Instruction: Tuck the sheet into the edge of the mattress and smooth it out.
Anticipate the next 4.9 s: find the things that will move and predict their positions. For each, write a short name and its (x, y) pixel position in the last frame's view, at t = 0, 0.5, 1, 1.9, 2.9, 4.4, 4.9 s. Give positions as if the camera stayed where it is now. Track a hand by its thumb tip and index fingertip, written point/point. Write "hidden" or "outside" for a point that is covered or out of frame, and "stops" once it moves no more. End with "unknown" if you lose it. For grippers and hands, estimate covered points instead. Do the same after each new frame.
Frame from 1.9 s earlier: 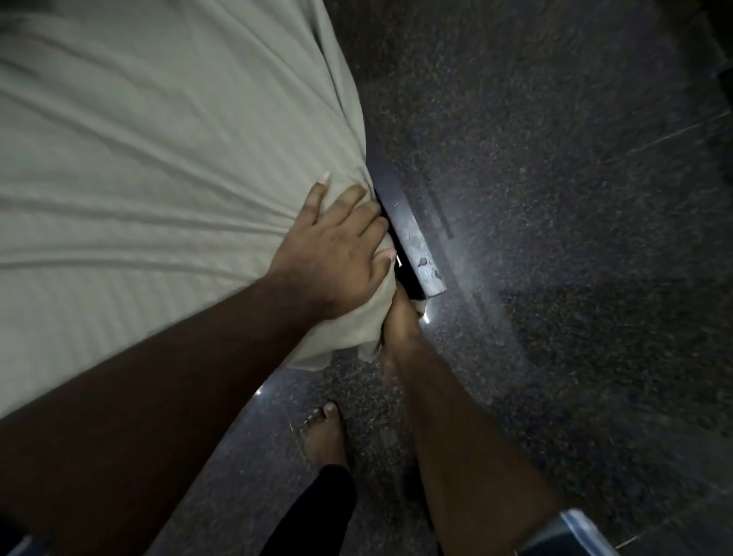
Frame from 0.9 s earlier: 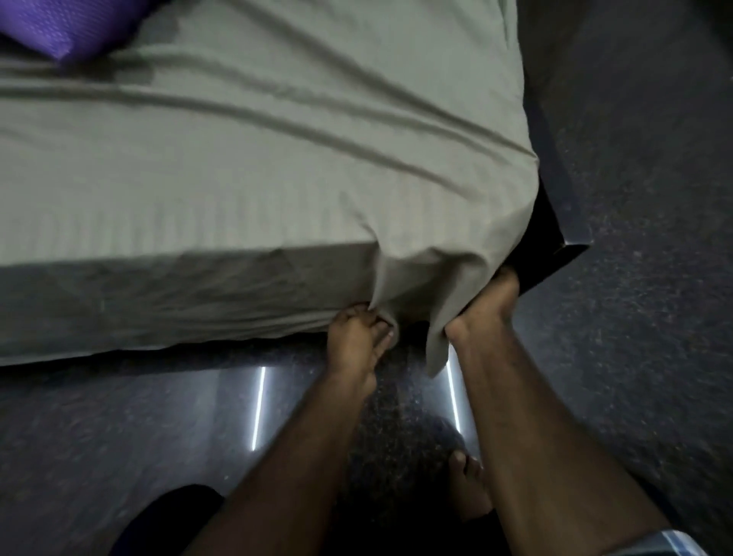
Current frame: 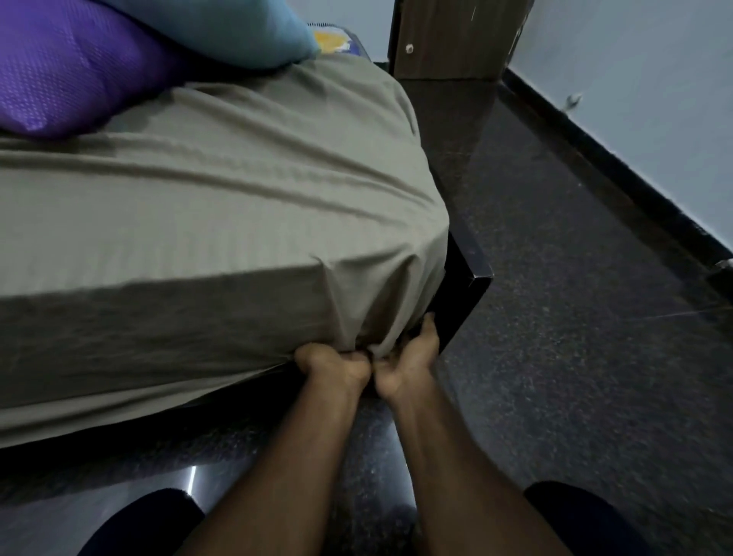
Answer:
beige striped bed sheet: (206, 224) (185, 228) (182, 221) (187, 232) (192, 226) stops
left hand: (314, 337)/(334, 315) (292, 339)/(313, 338) (267, 341)/(295, 321) (277, 356)/(284, 358) (286, 365)/(291, 365) (274, 346)/(307, 339) (259, 337)/(290, 315)
right hand: (423, 311)/(391, 307) (413, 300)/(384, 283) (425, 311)/(393, 306) (444, 336)/(439, 339) (413, 340)/(409, 341) (416, 310)/(370, 303) (416, 313)/(376, 314)

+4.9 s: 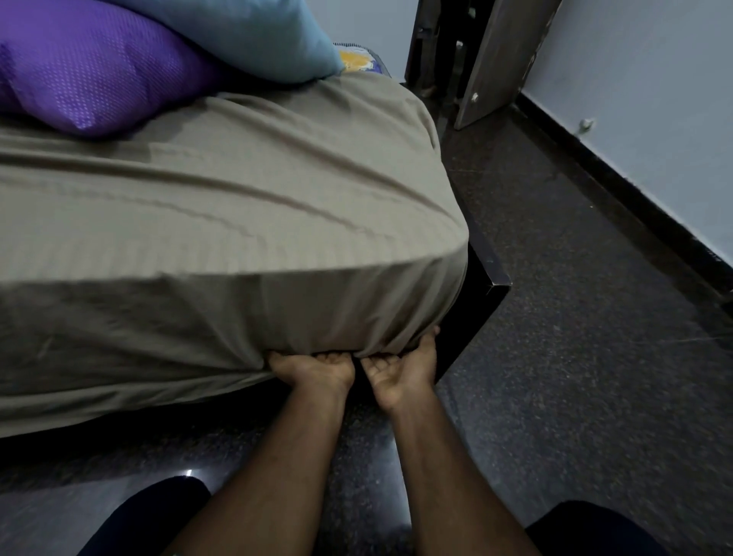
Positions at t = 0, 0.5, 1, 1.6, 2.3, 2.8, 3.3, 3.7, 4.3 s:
beige striped bed sheet: (218, 224) (191, 220) (183, 223) (177, 216) (163, 221) (167, 223) (180, 221) stops
left hand: (276, 335)/(307, 315) (261, 359)/(292, 360) (237, 347)/(268, 342) (219, 350)/(236, 332) (203, 409)/(209, 402) (249, 386)/(255, 393) (266, 353)/(310, 357) (248, 337)/(288, 313) (217, 368)/(250, 367)
right hand: (430, 320)/(390, 319) (430, 320)/(393, 316) (433, 321)/(392, 319) (434, 320)/(392, 319) (431, 316)/(394, 312) (431, 317)/(393, 311) (431, 316)/(392, 312) (434, 316)/(394, 314) (431, 316)/(396, 298)

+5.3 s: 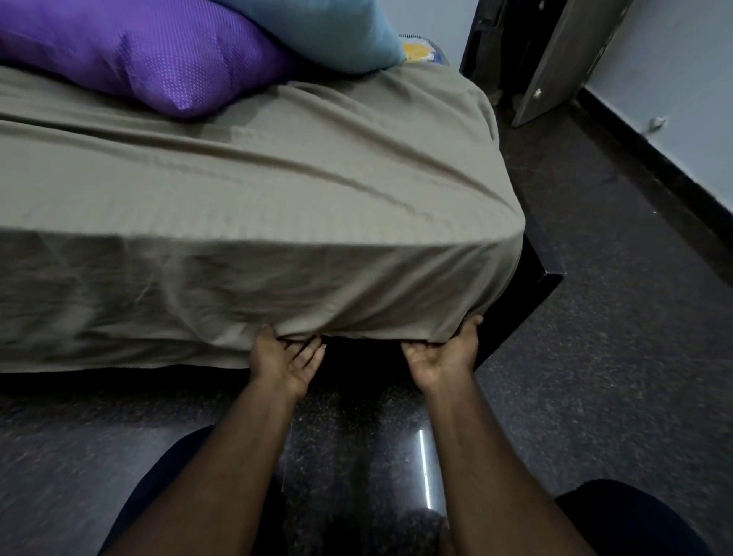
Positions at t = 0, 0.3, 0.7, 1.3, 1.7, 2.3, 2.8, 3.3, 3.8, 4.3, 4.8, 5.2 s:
beige striped bed sheet: (240, 206) (252, 209) (242, 213) (109, 167) stops
light blue pillow: (315, 26) (315, 26) (315, 26) (315, 26) (315, 26) (315, 26) (315, 26) (315, 26) (315, 26) (240, 50) (227, 29) outside
left hand: (272, 324)/(298, 332) (355, 331)/(367, 341) (382, 306)/(386, 326) outside unknown
right hand: (475, 309)/(434, 301) (426, 334)/(412, 338) (407, 300)/(401, 316) unknown

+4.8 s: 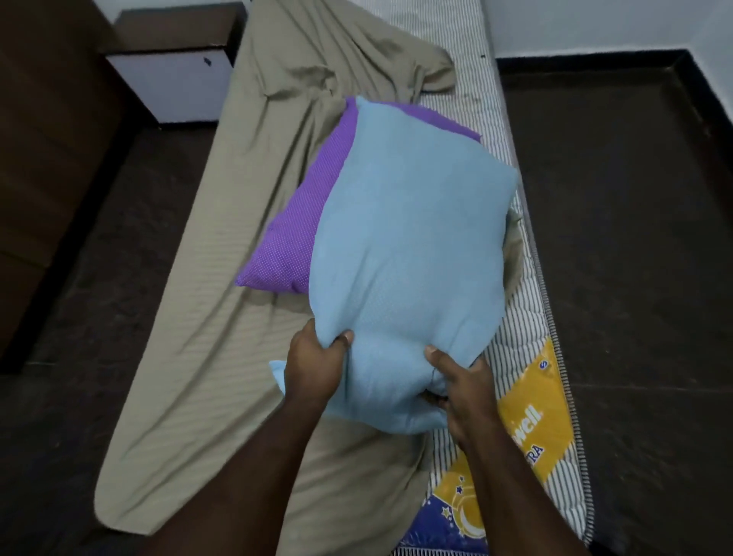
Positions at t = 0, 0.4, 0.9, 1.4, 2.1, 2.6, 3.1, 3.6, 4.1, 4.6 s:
beige striped bed sheet: (235, 321) (235, 321) (235, 321) (235, 321) (357, 441) (376, 493) outside outside outside outside
light blue pillow: (407, 264) (322, 217) (305, 232) (245, 269) stops
left hand: (348, 332)/(332, 322) (258, 279)/(237, 272) (303, 347)/(300, 322) (406, 472)/(404, 455) (420, 469)/(425, 471) (449, 539)/(448, 511) outside outside outside outside
right hand: (423, 349)/(439, 338) (343, 269)/(352, 238) (389, 345)/(396, 336) (427, 438)/(434, 437) (446, 421)/(428, 431) (513, 457)/(498, 446) outside outside/(550, 549) (584, 491)/(547, 464) outside

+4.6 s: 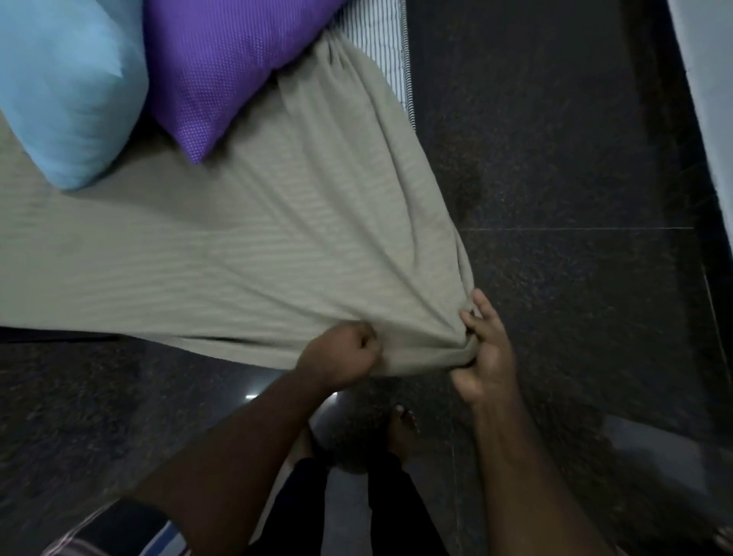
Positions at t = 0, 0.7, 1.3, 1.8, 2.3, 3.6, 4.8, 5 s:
beige striped bed sheet: (258, 235) (251, 238) (238, 257) (311, 283) (289, 253) (301, 225) stops
left hand: (379, 341)/(367, 355) (408, 305)/(411, 302) (418, 362)/(428, 367) (491, 420)/(476, 446) (457, 380)/(448, 375) (395, 94)/(374, 98) (461, 118)/(465, 107) (447, 184)/(439, 183)
right hand: (458, 317)/(469, 293) (414, 263)/(401, 271) (393, 276)/(371, 284) (633, 340)/(625, 356) (505, 354)/(527, 331) (396, 65)/(392, 58) (484, 45)/(479, 49) (459, 108)/(456, 104)

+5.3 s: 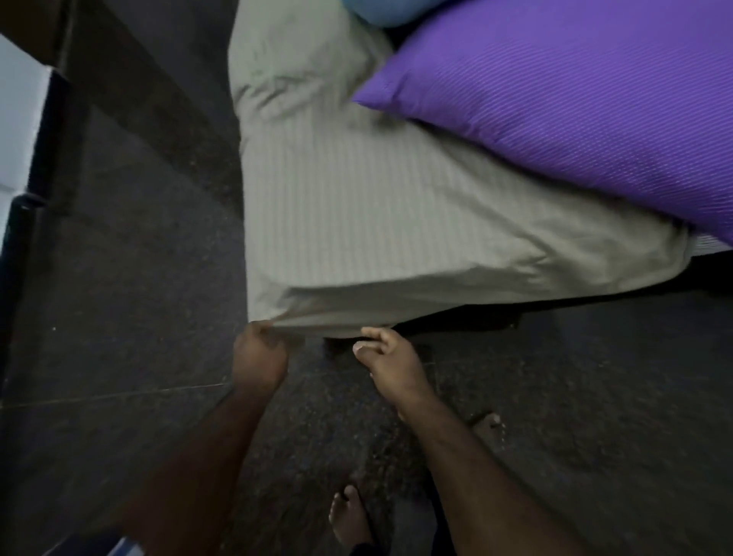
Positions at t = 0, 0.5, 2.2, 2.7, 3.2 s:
beige striped bed sheet: (401, 206) (378, 209) (374, 205) (395, 207) (392, 203)
left hand: (283, 343)/(276, 337) (243, 352)/(248, 331) (268, 310)/(260, 308) unknown
right hand: (354, 349)/(358, 335) (219, 314)/(244, 291) (298, 309)/(299, 310) (327, 317)/(337, 312) (359, 294)/(346, 289)

